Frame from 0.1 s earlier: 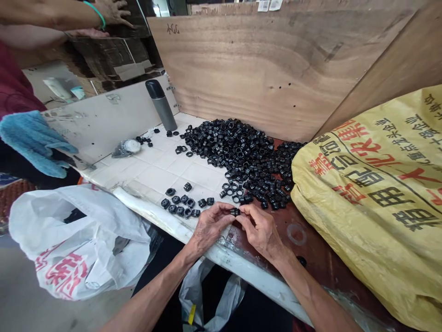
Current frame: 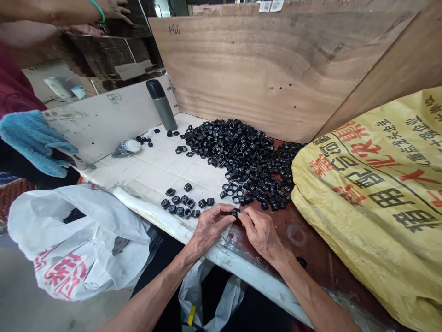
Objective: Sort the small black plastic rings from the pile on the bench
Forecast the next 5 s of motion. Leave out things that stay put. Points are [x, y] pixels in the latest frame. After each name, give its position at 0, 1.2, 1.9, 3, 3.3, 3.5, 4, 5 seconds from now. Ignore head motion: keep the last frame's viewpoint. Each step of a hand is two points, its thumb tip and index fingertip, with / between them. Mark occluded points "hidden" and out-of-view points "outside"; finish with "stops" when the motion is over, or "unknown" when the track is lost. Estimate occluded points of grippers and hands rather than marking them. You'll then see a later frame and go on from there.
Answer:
small black plastic ring: [235, 212] [236, 214] [219, 222] [240, 207] [239, 205] stops
left hand: [236, 218]/[235, 211] [236, 217]/[234, 211] [220, 225]/[221, 219] [240, 211]/[238, 200] [242, 212]/[241, 197] [242, 213]/[239, 200] [238, 212]/[238, 200] [237, 212]/[236, 202]
right hand: [243, 215]/[240, 220] [241, 218]/[239, 214] [279, 245]/[286, 241] [248, 211]/[245, 201] [245, 206]/[239, 198] [244, 206]/[242, 199] [244, 209]/[241, 198] [242, 209]/[241, 213]

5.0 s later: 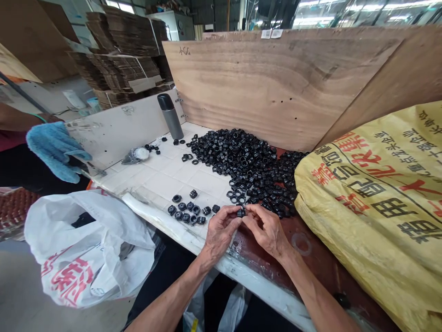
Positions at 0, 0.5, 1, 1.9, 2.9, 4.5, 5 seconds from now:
small black plastic ring: [242, 212] [242, 214] [237, 223] hidden hidden hidden hidden
handful of black plastic rings: [190, 209] [190, 209] [190, 209] [200, 219] [205, 225] [212, 306] hidden
left hand: [243, 218]/[241, 209] [243, 219]/[243, 210] [233, 228]/[240, 219] [199, 232]/[207, 207] [198, 225]/[199, 222] unknown
right hand: [247, 216]/[246, 220] [247, 217]/[245, 215] [237, 219]/[242, 230] [201, 227]/[201, 206] [210, 230]/[207, 222] [216, 297]/[213, 295] [298, 253]/[321, 245]

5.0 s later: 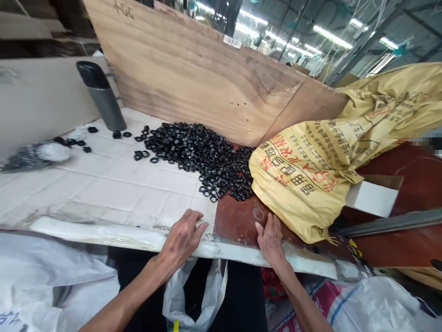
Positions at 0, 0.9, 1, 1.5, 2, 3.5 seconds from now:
small black plastic ring: hidden hidden hidden hidden [235, 200] [219, 207]
left hand: [204, 223]/[203, 221] [169, 155]/[156, 146] [177, 160]/[167, 150] [206, 185]/[199, 179] [220, 216]/[218, 210] [222, 211]/[218, 204]
right hand: [258, 221]/[269, 211] [224, 194]/[230, 185] [224, 194]/[230, 185] [228, 193]/[230, 184] [238, 203]/[234, 197] [224, 208]/[221, 204]

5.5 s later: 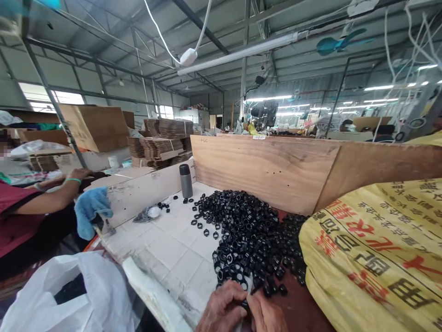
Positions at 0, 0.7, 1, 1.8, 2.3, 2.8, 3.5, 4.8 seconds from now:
small black plastic ring: [246, 303] [244, 294] [244, 295] [245, 297] [243, 295] [243, 291] [244, 294] outside
left hand: [245, 309]/[248, 304] [245, 303]/[247, 291] [246, 303]/[247, 293] [245, 306]/[247, 295] [247, 306]/[248, 295] [245, 302]/[246, 292] [246, 305]/[246, 293] [247, 300]/[248, 291]

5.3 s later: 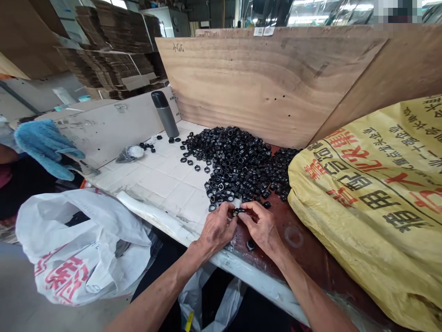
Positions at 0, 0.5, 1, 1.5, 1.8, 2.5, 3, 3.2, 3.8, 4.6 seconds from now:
right hand: [242, 213]/[240, 210] [242, 216]/[236, 211] [239, 215]/[236, 214] [240, 215]/[238, 215] [240, 216]/[237, 211] [238, 216]/[236, 212] [240, 215]/[237, 213] [240, 215]/[237, 212] [241, 217]/[234, 214] [238, 217]/[240, 225]

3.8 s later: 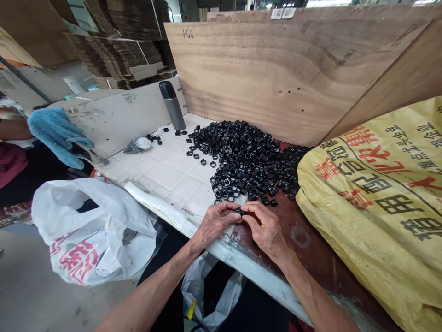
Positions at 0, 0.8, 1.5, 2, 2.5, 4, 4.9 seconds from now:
small black plastic ring: [240, 212] [240, 210] [240, 210] [242, 210] [246, 219] [257, 253] [257, 253]
left hand: [241, 215]/[240, 208] [240, 213]/[239, 207] [240, 215]/[241, 207] [242, 216]/[241, 208] [242, 219]/[248, 215] [238, 215]/[240, 208] [241, 219]/[237, 206]
right hand: [248, 214]/[241, 211] [244, 214]/[246, 222] [245, 213]/[245, 214] [247, 214]/[246, 215] [247, 209]/[248, 223] [244, 216]/[244, 210] [246, 215]/[248, 217]

